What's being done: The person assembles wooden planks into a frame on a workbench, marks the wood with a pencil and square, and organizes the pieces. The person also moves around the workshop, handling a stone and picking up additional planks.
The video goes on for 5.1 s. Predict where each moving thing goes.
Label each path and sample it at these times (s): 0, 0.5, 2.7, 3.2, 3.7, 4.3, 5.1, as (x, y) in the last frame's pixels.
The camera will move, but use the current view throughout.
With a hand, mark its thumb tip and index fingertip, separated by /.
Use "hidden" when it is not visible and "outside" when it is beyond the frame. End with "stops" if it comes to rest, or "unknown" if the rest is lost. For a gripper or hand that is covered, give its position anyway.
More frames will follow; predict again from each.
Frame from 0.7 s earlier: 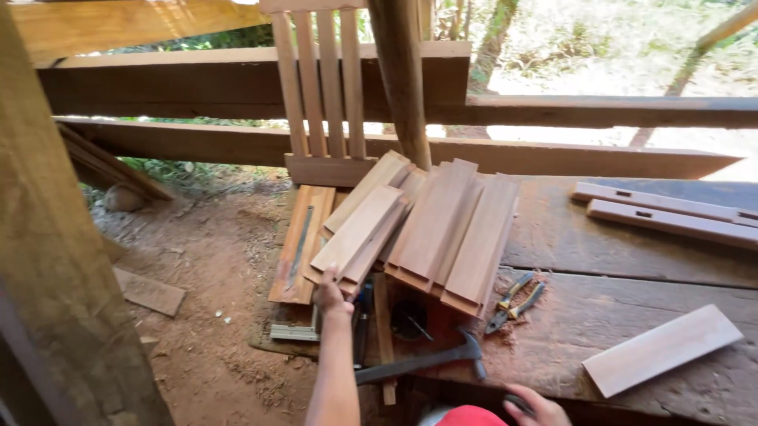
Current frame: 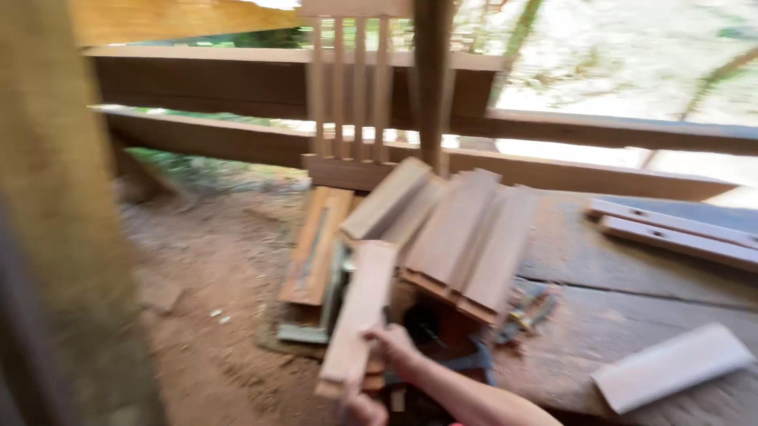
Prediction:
short flat wooden plank: (672, 367) (672, 367) (672, 367) (672, 367) (672, 367) (672, 367) (726, 390)
short flat wooden plank: (360, 311) (503, 331) (651, 302) stops
small stack of tenoned planks: (366, 327) (501, 313) (637, 307) stops
metal try square: (326, 310) (326, 310) (326, 310) (326, 310) (348, 266) outside outside
dark marking pencil: (386, 319) hidden hidden hidden outside outside outside
left hand: (352, 377)/(358, 375) (450, 397)/(438, 378) (329, 338)/(331, 325) (334, 342)/(331, 331) (316, 359)/(310, 340) outside outside
right hand: (370, 335)/(373, 340) (526, 383)/(521, 338) unknown

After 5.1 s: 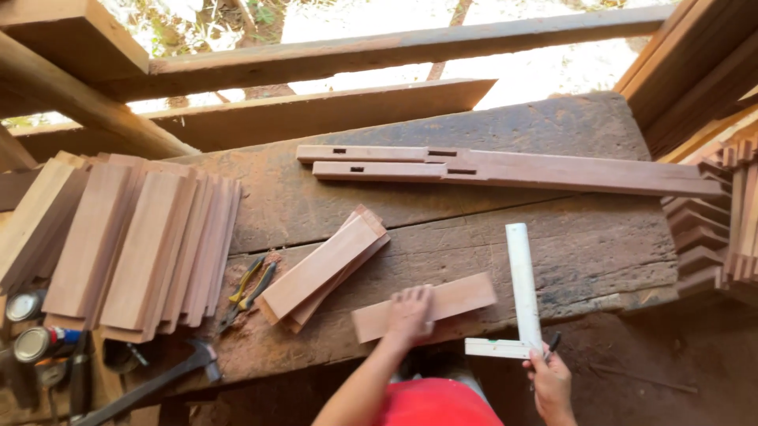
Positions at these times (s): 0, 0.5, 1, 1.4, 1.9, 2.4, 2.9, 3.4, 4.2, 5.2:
short flat wooden plank: (426, 308) (445, 304) (445, 304) (445, 304) (439, 311) (436, 329) (428, 319) (428, 317) (432, 317) (460, 301)
short flat wooden plank: (321, 267) (330, 267) (447, 269) (435, 254) (429, 254) stops
metal try square: (523, 298) (558, 348) (595, 312) (636, 320) (513, 284) (486, 273) (482, 277) (482, 273) (486, 273) (463, 287)
dark marking pencil: (552, 346) (569, 398) (616, 365) (660, 376) (553, 330) (528, 316) (511, 317) (511, 318) (537, 331) (533, 296)
left hand: (425, 317)/(425, 281) (336, 290)/(309, 261) (445, 289)/(433, 265) (453, 267)/(437, 242) (463, 324)/(459, 285) (492, 344)/(495, 293) (479, 342)/(491, 296) (479, 344)/(491, 297) (481, 343)/(491, 300) (451, 333)/(448, 323)
right hand: (533, 354)/(533, 343) (550, 397)/(549, 392) (596, 374)/(596, 364) (639, 381)/(635, 371) (543, 340)/(535, 326) (512, 321)/(513, 318) (500, 328)/(500, 328) (502, 326)/(503, 330) (521, 324)/(516, 316) (515, 305)/(518, 282)

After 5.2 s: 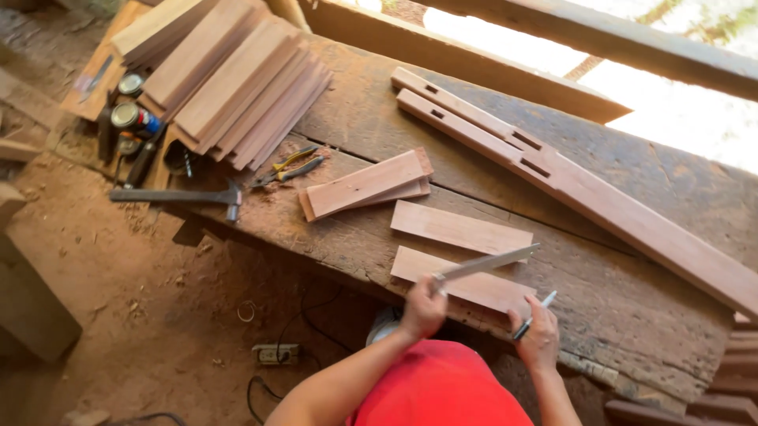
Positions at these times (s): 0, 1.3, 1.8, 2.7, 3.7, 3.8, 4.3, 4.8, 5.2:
short flat wooden plank: (464, 283) (453, 278) (451, 281) (450, 296) (466, 284) stops
short flat wooden plank: (462, 231) (462, 231) (462, 231) (472, 236) (532, 270) stops
metal try square: (476, 266) (413, 226) (407, 236) (406, 248) (426, 231) stops
dark marking pencil: (534, 316) (460, 286) (464, 282) (514, 246) (470, 300) (464, 292) (469, 295) stops
left hand: (440, 293)/(443, 283) (424, 291)/(432, 277) (424, 299)/(429, 284) (422, 312)/(427, 298) (433, 296)/(442, 284) stops
right hand: (512, 313)/(529, 295) (442, 307)/(446, 278) (467, 301)/(450, 272) (493, 268)/(504, 234) (453, 310)/(464, 277) (447, 309)/(453, 280) (455, 310)/(452, 288) stops

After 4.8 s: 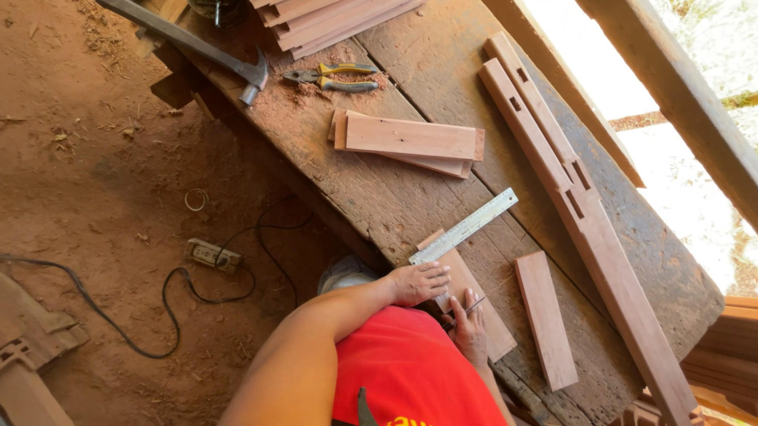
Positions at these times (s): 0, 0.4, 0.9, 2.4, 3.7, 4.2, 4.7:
short flat wooden plank: (468, 295) (467, 295) (464, 296) (472, 298) (466, 313) (450, 296) (452, 298)
short flat wooden plank: (546, 321) (546, 321) (546, 321) (546, 321) (505, 293) (497, 284) (500, 288)
metal try square: (458, 231) (460, 229) (459, 230) (463, 232) (411, 195) (408, 176) (414, 185)
dark marking pencil: (468, 309) (468, 308) (509, 284) (533, 229) (552, 361) (517, 354) (519, 358)
left hand: (433, 296)/(445, 287) (431, 292)/(445, 283) (433, 295)/(445, 286) (442, 298)/(452, 287) (450, 270)/(448, 232) (452, 252)/(439, 236) (460, 257)/(447, 236)
right hand: (446, 318)/(453, 299) (444, 314)/(453, 297) (487, 266)/(485, 256) (507, 232)/(508, 228) (536, 354)/(542, 352) (502, 347)/(507, 347) (507, 352)/(509, 352)

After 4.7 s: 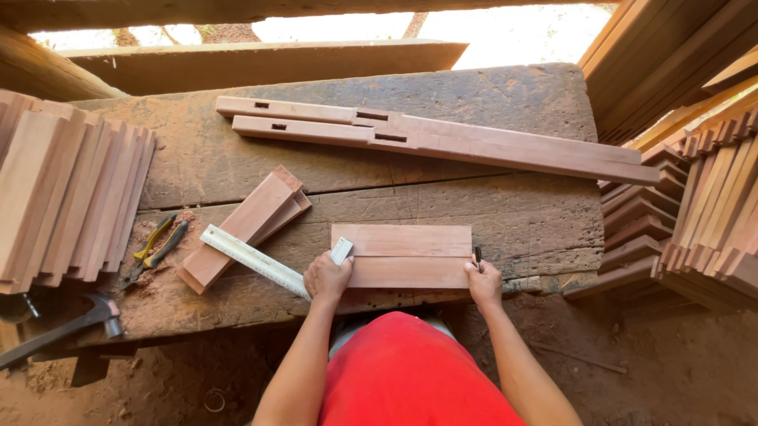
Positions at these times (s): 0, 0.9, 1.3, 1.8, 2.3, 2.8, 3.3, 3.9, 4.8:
short flat wooden plank: (404, 272) (396, 267) (396, 267) (396, 267) (396, 267) (380, 267) (386, 266) stops
short flat wooden plank: (402, 240) (413, 231) (413, 231) (413, 231) (413, 231) (405, 228) (409, 222) stops
metal try square: (263, 263) (496, 276) (510, 255) (476, 224) (489, 249) (464, 232) (471, 222) stops
dark marking pencil: (478, 257) (495, 307) (519, 319) (492, 293) (496, 298) (479, 284) (484, 281) (487, 282) (517, 248)
left hand: (351, 260)/(332, 256) (423, 256)/(440, 267) (436, 257)/(442, 257) (435, 279)/(435, 267) (426, 322)/(424, 320) (462, 264)/(456, 217) (443, 291)/(472, 236) stops
right hand: (466, 264)/(469, 261) (472, 309)/(499, 292) (497, 310)/(502, 297) (476, 295)/(480, 291) (480, 306)/(476, 300) (467, 291)/(462, 284) (470, 284)/(470, 280) (472, 282)/(473, 277) (507, 237)/(506, 237)

